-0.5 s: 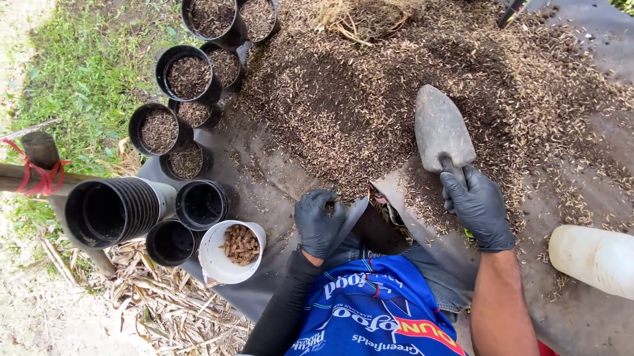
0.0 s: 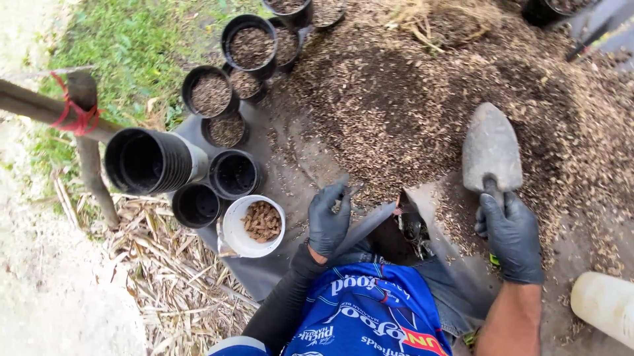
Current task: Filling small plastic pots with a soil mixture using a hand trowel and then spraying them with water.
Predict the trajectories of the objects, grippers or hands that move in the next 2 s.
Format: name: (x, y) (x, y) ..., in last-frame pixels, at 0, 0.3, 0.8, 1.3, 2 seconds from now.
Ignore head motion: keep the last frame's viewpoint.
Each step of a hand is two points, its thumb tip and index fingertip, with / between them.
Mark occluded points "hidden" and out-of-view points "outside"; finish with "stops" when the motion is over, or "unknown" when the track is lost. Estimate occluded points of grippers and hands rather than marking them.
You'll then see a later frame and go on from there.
left hand: (347, 193)/(342, 174) (334, 219)/(326, 210) (261, 231)/(259, 209) (360, 212)/(356, 200) (354, 197)/(354, 182)
right hand: (483, 188)/(476, 206) (484, 186)/(478, 207) (485, 188)/(478, 208) (484, 189)/(480, 203) (482, 192)/(474, 187)

